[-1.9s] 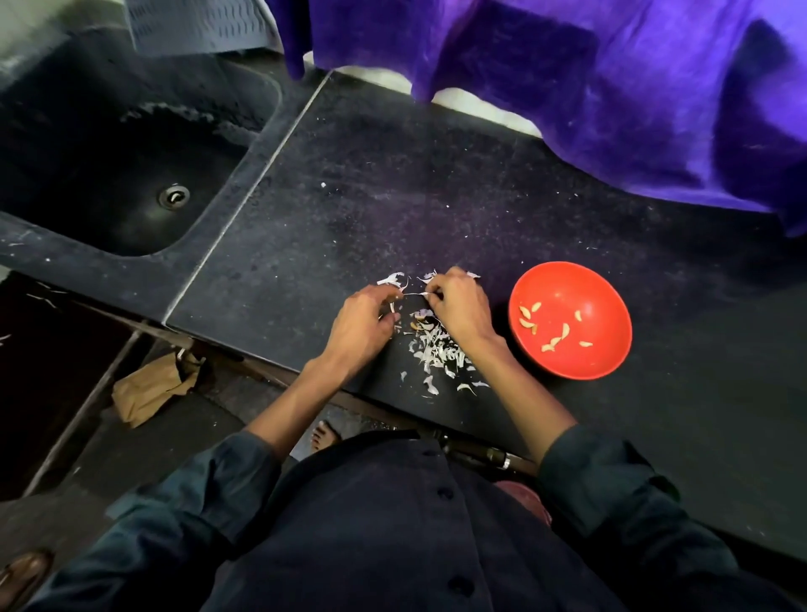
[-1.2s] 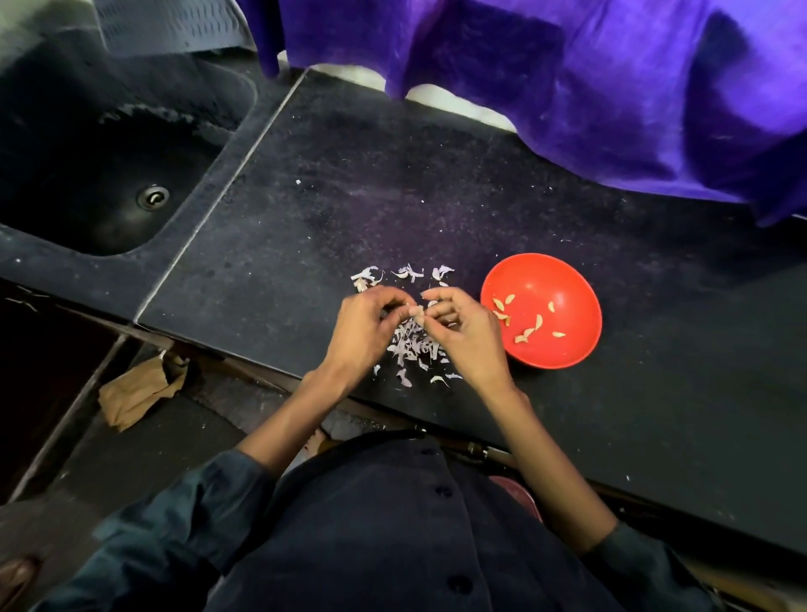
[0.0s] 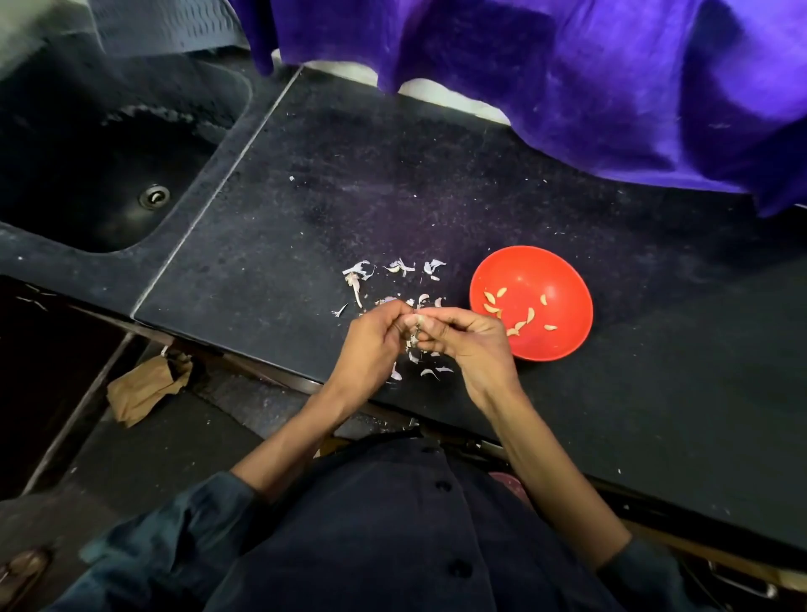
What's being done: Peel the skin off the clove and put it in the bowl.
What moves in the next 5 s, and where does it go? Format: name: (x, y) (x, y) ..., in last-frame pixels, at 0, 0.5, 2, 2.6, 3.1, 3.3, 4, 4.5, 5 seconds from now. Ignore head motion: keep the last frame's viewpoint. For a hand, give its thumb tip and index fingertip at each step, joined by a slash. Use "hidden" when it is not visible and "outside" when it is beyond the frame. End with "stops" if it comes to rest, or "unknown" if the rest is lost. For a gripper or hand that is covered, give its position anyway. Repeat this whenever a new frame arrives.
small pale garlic clove: (414, 321) (436, 307) (429, 299) (430, 303) (422, 305) (421, 303) (439, 287) (434, 287) (426, 289)
left hand: (409, 316)/(417, 332) (415, 320)/(413, 314) (424, 299)/(423, 292) (425, 294)/(421, 290) (424, 300)/(422, 298) (422, 293)/(420, 296) (413, 290)/(422, 288) (423, 293)/(428, 287) (426, 300)/(428, 295)
right hand: (422, 323)/(415, 313) (444, 314)/(438, 303) (440, 306)/(428, 300) (436, 307)/(420, 300) (431, 311)/(418, 305) (430, 308)/(417, 303) (439, 295)/(427, 288) (444, 295)/(435, 285) (431, 291)/(428, 293)

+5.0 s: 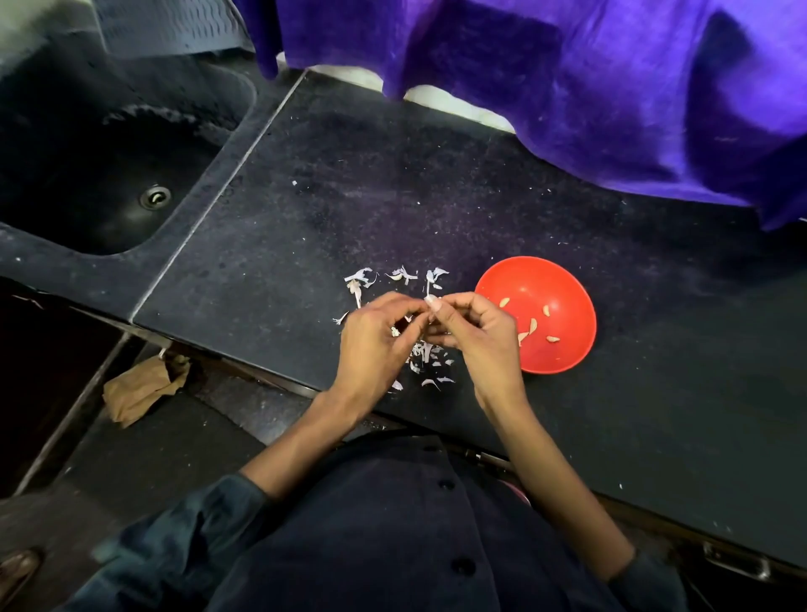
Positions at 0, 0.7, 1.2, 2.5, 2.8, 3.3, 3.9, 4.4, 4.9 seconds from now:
small pale garlic clove: (430, 300) (432, 309) (435, 307) (443, 305) (453, 306) (444, 303) (434, 310) stops
left hand: (430, 312)/(432, 306) (421, 310)/(427, 311) (421, 308)/(429, 305) (413, 304)/(418, 302) (426, 299)/(412, 308) (409, 291)/(414, 280) (428, 307)/(428, 306) (422, 308)/(426, 315) (421, 303)/(422, 310)
right hand: (435, 303)/(431, 304) (437, 306)/(429, 299) (444, 305)/(433, 300) (452, 306)/(439, 299) (457, 302)/(445, 294) (443, 313)/(441, 295) (431, 320)/(431, 301) (428, 316)/(427, 302) (429, 316)/(427, 307)

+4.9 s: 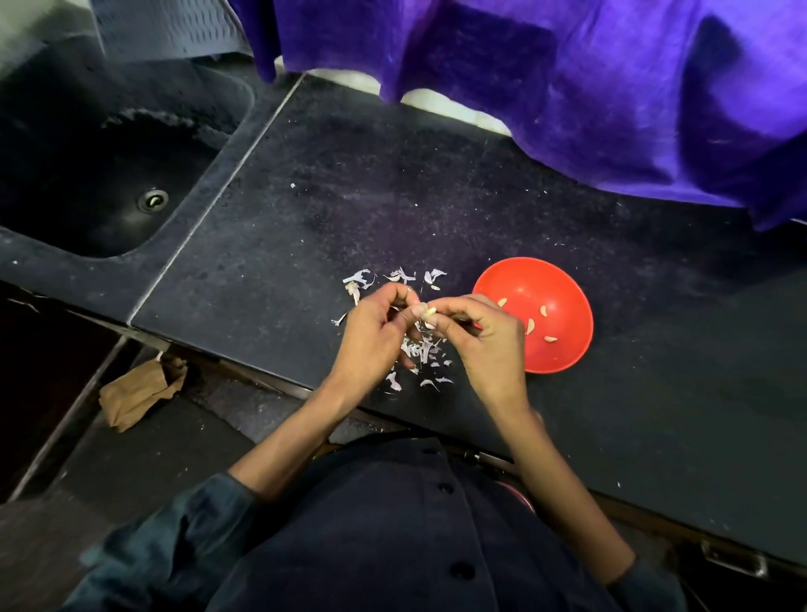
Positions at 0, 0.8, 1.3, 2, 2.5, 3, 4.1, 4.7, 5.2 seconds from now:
small pale garlic clove: (429, 313) (436, 310) (434, 312) (437, 304) (434, 316) (420, 300) (417, 309) (410, 310) (424, 300)
left hand: (419, 303)/(420, 311) (421, 308)/(425, 305) (425, 312)/(435, 310) (421, 306)/(425, 277) (427, 313)/(432, 313) (415, 304)/(419, 296) (410, 311)/(421, 309) (405, 305)/(411, 307) (412, 297)/(415, 304)
right hand: (427, 316)/(426, 307) (432, 319)/(436, 302) (434, 319)/(435, 309) (443, 312)/(440, 300) (437, 318)/(468, 312) (439, 315)/(437, 301) (417, 315)/(417, 295) (417, 319)/(411, 307) (427, 310)/(422, 299)

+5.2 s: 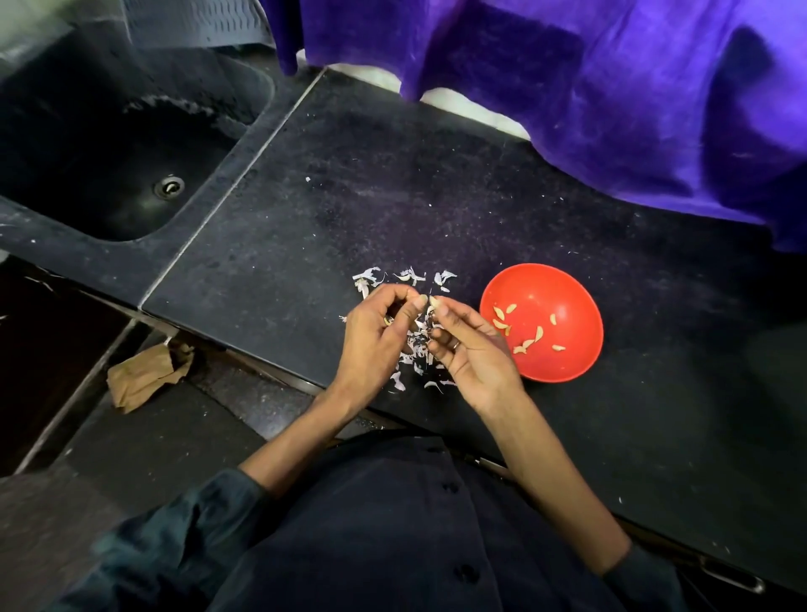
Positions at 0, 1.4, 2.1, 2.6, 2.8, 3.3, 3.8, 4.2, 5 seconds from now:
small pale garlic clove: (434, 302) hidden (512, 309) stops
small pale garlic clove: hidden hidden hidden (415, 305) (422, 305) (429, 309) (419, 312) (420, 315) (417, 322)
left hand: (422, 298)/(424, 305) (405, 312)/(407, 297) (375, 292)/(382, 278) (410, 299)/(415, 293) (417, 301)/(422, 298) (429, 305)/(428, 312) (414, 308)/(422, 319) (408, 302)/(416, 317) (398, 312)/(406, 325)
right hand: (436, 312)/(432, 300) (462, 309)/(457, 292) (408, 275)/(405, 274) (416, 307)/(419, 288) (425, 309)/(424, 297) (437, 311)/(434, 304) (428, 311)/(425, 305) (425, 318)/(417, 315) (423, 322)/(443, 309)

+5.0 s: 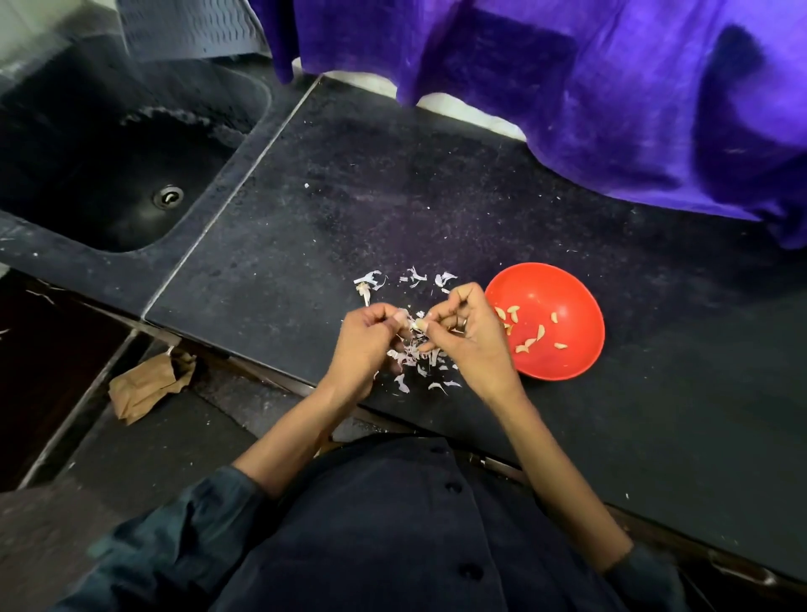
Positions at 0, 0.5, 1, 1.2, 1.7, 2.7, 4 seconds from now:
small pale garlic clove: (420, 324) (445, 313) (448, 320) (445, 313) (454, 323) (449, 313) (443, 318)
left hand: (400, 315)/(409, 327) (421, 316)/(424, 308) (444, 318)/(448, 306) (438, 308)/(442, 305) (451, 317)/(449, 312) (436, 311)/(439, 311) (438, 326)/(441, 332)
right hand: (426, 324)/(445, 310) (449, 315)/(440, 303) (455, 315)/(459, 298) (458, 321)/(451, 303) (464, 322)/(450, 316) (453, 313)/(449, 310) (450, 320)/(446, 315)

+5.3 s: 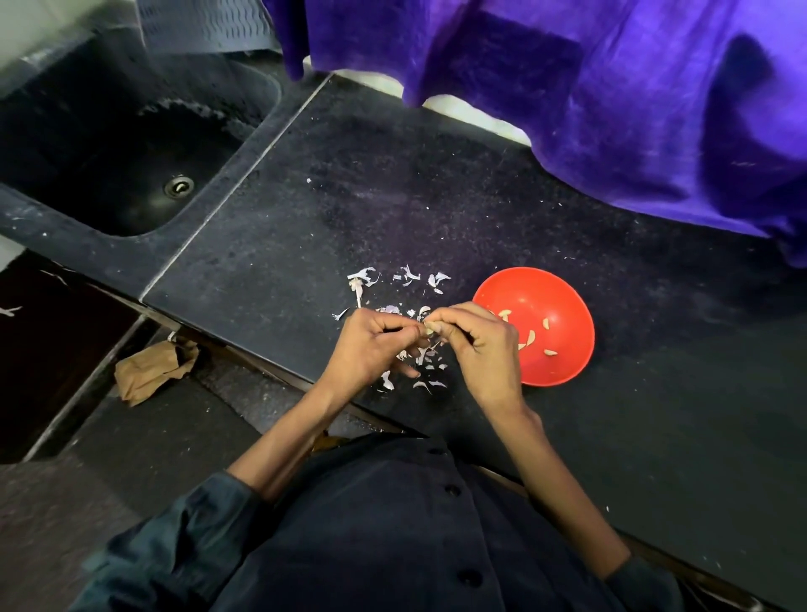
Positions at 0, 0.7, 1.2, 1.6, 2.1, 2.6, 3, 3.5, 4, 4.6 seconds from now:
small pale garlic clove: (431, 327) (437, 314) (425, 316) (423, 316) (424, 315) (454, 312) (449, 313) (431, 318) (420, 313) (418, 334)
left hand: (420, 330)/(431, 330) (421, 319)/(426, 301) (418, 316)/(391, 290) (413, 317)/(391, 305) (409, 316)/(398, 308) (408, 316)/(395, 292) (420, 304)/(419, 299) (429, 319)/(419, 298) (423, 315)/(409, 289) (404, 306)/(392, 300)
right hand: (436, 322)/(428, 316) (445, 311)/(442, 303) (433, 318)/(421, 314) (432, 317)/(425, 317) (432, 315)/(429, 314) (461, 311)/(456, 304) (456, 313)/(452, 303) (439, 315)/(432, 312) (449, 314)/(439, 290) (422, 337)/(418, 328)

